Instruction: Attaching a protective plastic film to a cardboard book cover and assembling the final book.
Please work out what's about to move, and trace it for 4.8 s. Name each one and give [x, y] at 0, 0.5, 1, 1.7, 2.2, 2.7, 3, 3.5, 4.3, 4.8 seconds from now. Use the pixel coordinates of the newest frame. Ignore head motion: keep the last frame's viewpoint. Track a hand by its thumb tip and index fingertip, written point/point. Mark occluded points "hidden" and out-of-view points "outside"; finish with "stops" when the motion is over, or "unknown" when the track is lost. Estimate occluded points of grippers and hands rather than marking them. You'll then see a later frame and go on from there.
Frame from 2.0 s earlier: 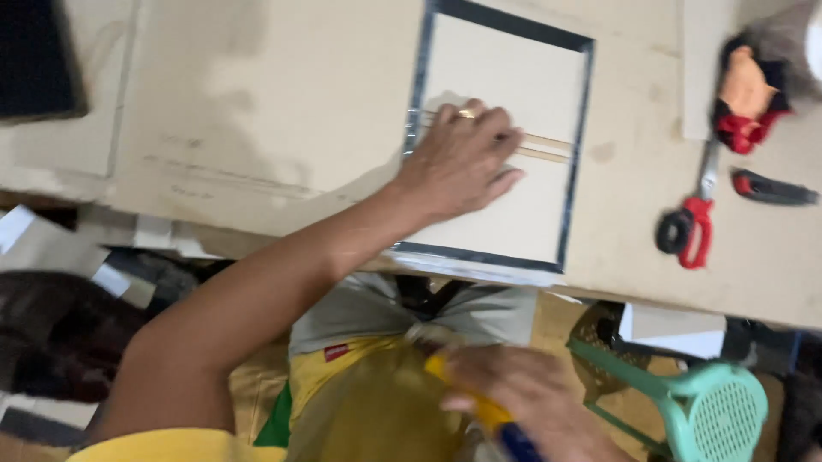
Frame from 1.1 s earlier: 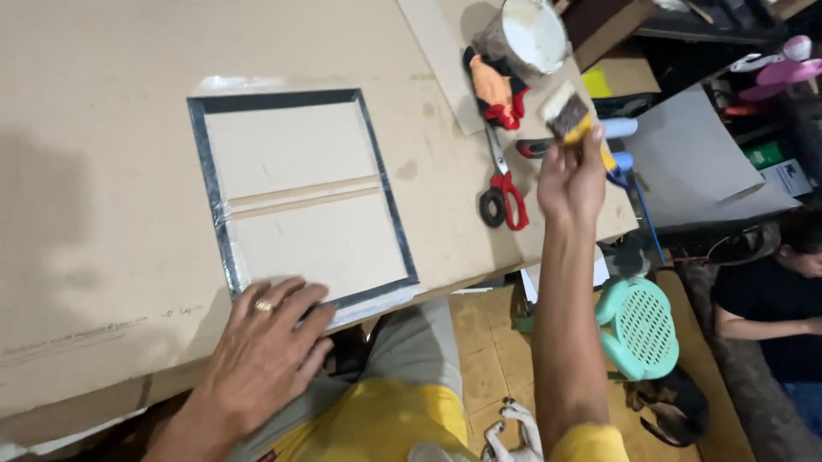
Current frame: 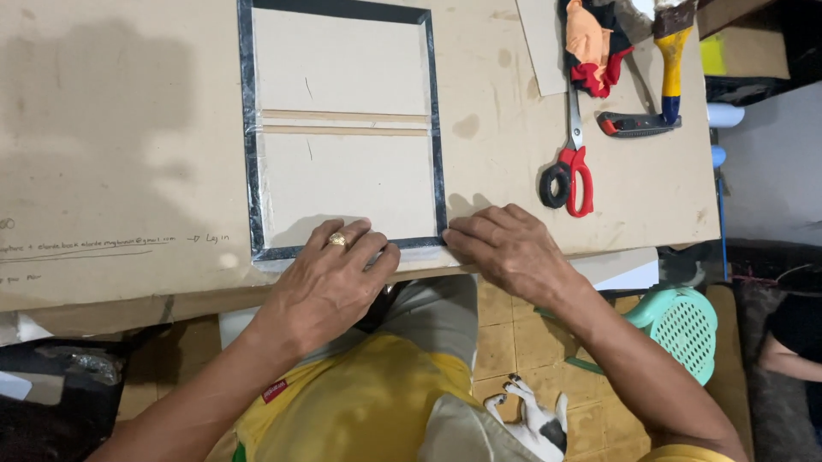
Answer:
left hand: [378, 275]/[389, 256] [350, 247]/[356, 243] [227, 256]/[219, 270] [265, 271]/[262, 187] [356, 252]/[346, 152] [357, 247]/[348, 152] [344, 214]/[348, 151] [302, 239]/[304, 157] [355, 229]/[344, 151] [286, 219]/[307, 161]
right hand: [462, 244]/[447, 240] [415, 257]/[423, 196] [416, 256]/[422, 201] [421, 238]/[414, 198] [424, 226]/[417, 192] [363, 233]/[336, 182] [369, 223]/[339, 182] [318, 259]/[326, 177] [393, 244]/[392, 169] [410, 209]/[401, 164]

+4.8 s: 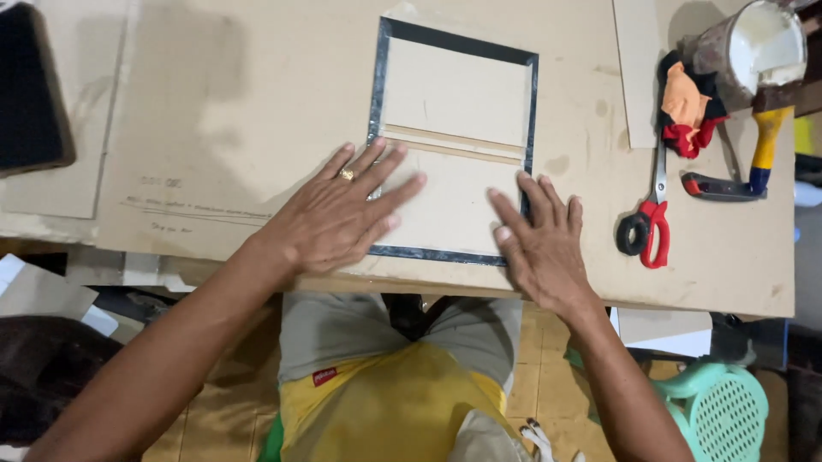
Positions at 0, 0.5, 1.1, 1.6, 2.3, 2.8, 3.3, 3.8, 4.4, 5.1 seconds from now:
yellow and blue glue brush: [768, 126] [768, 126] [763, 124] [594, 308] [448, 405] [391, 407] [358, 402] [513, 340] [455, 388] [479, 288]
"the last chapter" hardcover case: [452, 145] [418, 162] [412, 134] [451, 164] [445, 149] [450, 153] [444, 150] [444, 147] [440, 150] [440, 153]
left hand: [398, 221]/[423, 174] [374, 141]/[357, 105] [484, 129]/[505, 129] [458, 212]/[464, 146] [462, 202]/[475, 148] [458, 208]/[472, 152] [453, 208]/[467, 153] [455, 202]/[466, 148] [452, 204]/[461, 148] [439, 209]/[457, 152]
right hand: [502, 231]/[496, 189] [482, 310]/[474, 255] [781, 125]/[775, 132] [581, 303]/[587, 309] [443, 373]/[436, 368] [399, 406]/[390, 390] [379, 404]/[363, 400] [533, 328]/[529, 318] [468, 373]/[480, 367] [539, 312]/[496, 309]

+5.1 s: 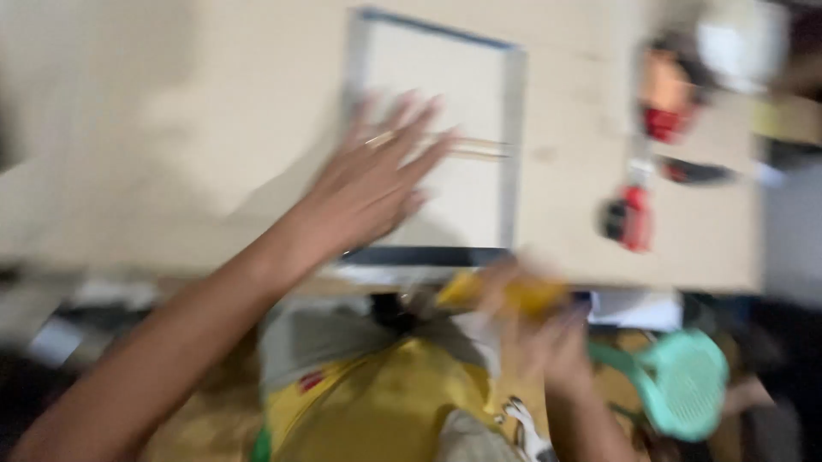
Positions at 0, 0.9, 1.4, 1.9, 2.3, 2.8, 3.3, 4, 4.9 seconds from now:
yellow and blue glue brush: [488, 291] [746, 109] stops
"the last chapter" hardcover case: [434, 145] [435, 139] [433, 135] [428, 139] [428, 135] [429, 135] [433, 134] [427, 133] [428, 127]
left hand: [435, 204]/[453, 144] [416, 283]/[426, 263] [455, 280]/[455, 269] [435, 254]/[441, 244] [320, 264]/[314, 264] [333, 264]/[328, 261] [377, 246]/[380, 176] [443, 254]/[444, 164] [441, 221]/[428, 156]
right hand: [551, 312]/[501, 308] [519, 271]/[517, 256] [528, 270]/[515, 260] [495, 264]/[499, 221] [492, 266]/[494, 226] [497, 259]/[496, 226] [510, 247]/[499, 217] [516, 240]/[522, 183] [446, 240]/[427, 192]

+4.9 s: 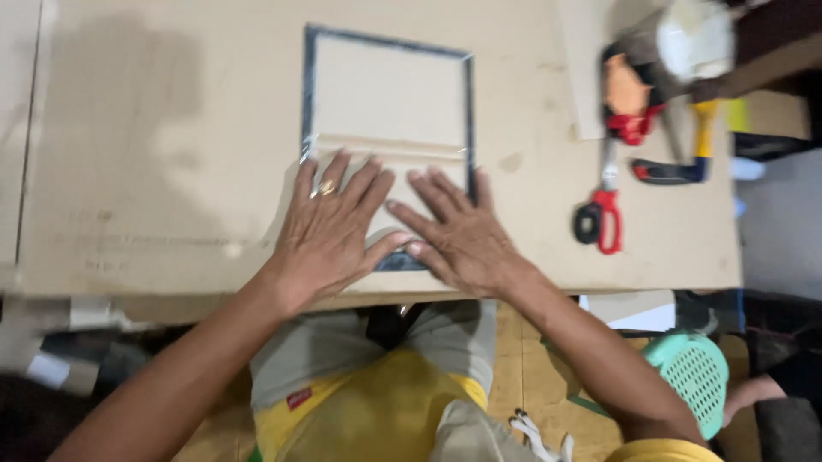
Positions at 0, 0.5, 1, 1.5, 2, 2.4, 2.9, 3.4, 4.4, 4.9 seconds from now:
"the last chapter" hardcover case: [389, 149] [398, 149] [395, 160] [401, 153] [396, 143] [400, 145] [392, 145] [389, 150] [389, 141] [358, 194]
left hand: [402, 236]/[389, 175] [344, 259]/[349, 189] unknown
right hand: [409, 253]/[390, 208] [395, 281]/[371, 195] [379, 266]/[359, 199] [500, 243]/[491, 190] [431, 247]/[445, 180] [432, 239]/[444, 180] [361, 243]/[347, 186] [486, 231]/[497, 199] [418, 242]/[416, 193] [481, 242]/[464, 212]

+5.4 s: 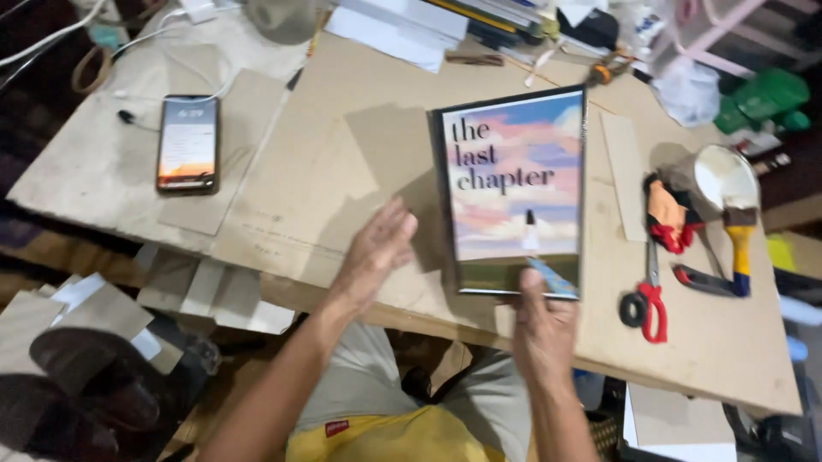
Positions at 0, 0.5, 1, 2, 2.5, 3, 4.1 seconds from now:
"the last chapter" hardcover case: [514, 193] [461, 254] [463, 278] [475, 265] stops
large green hourglass book cover: hidden hidden hidden outside outside [361, 117] [328, 143]
left hand: [405, 218]/[397, 195] [436, 236]/[447, 216] [434, 255]/[443, 227] [437, 129]/[430, 106] outside [342, 182]/[332, 137] outside
right hand: [527, 274]/[524, 295] [560, 317]/[552, 305] [504, 294]/[491, 281] [598, 244]/[614, 228] [577, 247]/[576, 243] [560, 162]/[554, 163] [546, 179]/[541, 176]

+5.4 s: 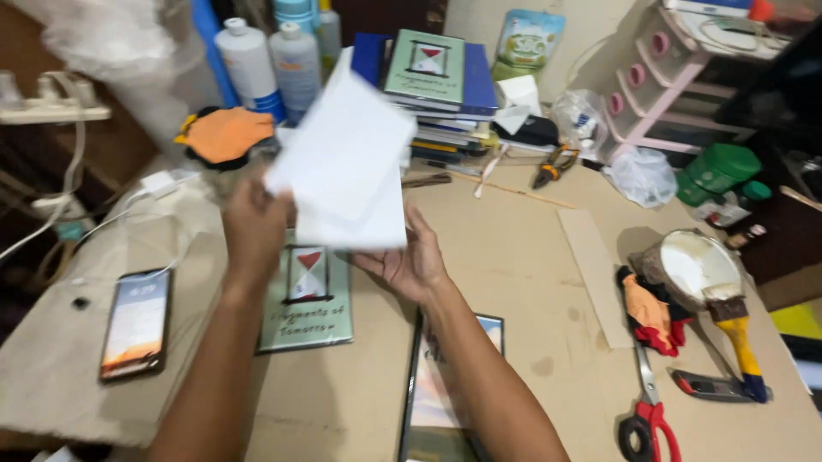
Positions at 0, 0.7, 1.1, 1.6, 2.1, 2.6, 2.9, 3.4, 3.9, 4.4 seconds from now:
"the last chapter" hardcover case: [443, 391] [443, 391] [443, 391] [464, 378] [453, 380] [404, 382] [401, 385] [396, 392] stops
white block of book pages: [340, 148] [224, 406] [473, 369] [560, 421] [549, 430] [536, 423] [543, 444] outside [495, 442] outside
white block of book pages: [366, 221] [337, 270] stops
left hand: [288, 194]/[277, 171] [171, 346]/[172, 292] [235, 355]/[237, 319] [421, 450]/[424, 389] outside/[431, 436] outside outside outside outside/[512, 440] [479, 440]/[488, 424]
right hand: [407, 202]/[374, 215] [345, 345]/[377, 262] [514, 385]/[524, 384] [590, 449]/[599, 424] outside/[596, 461] outside outside outside outside outside

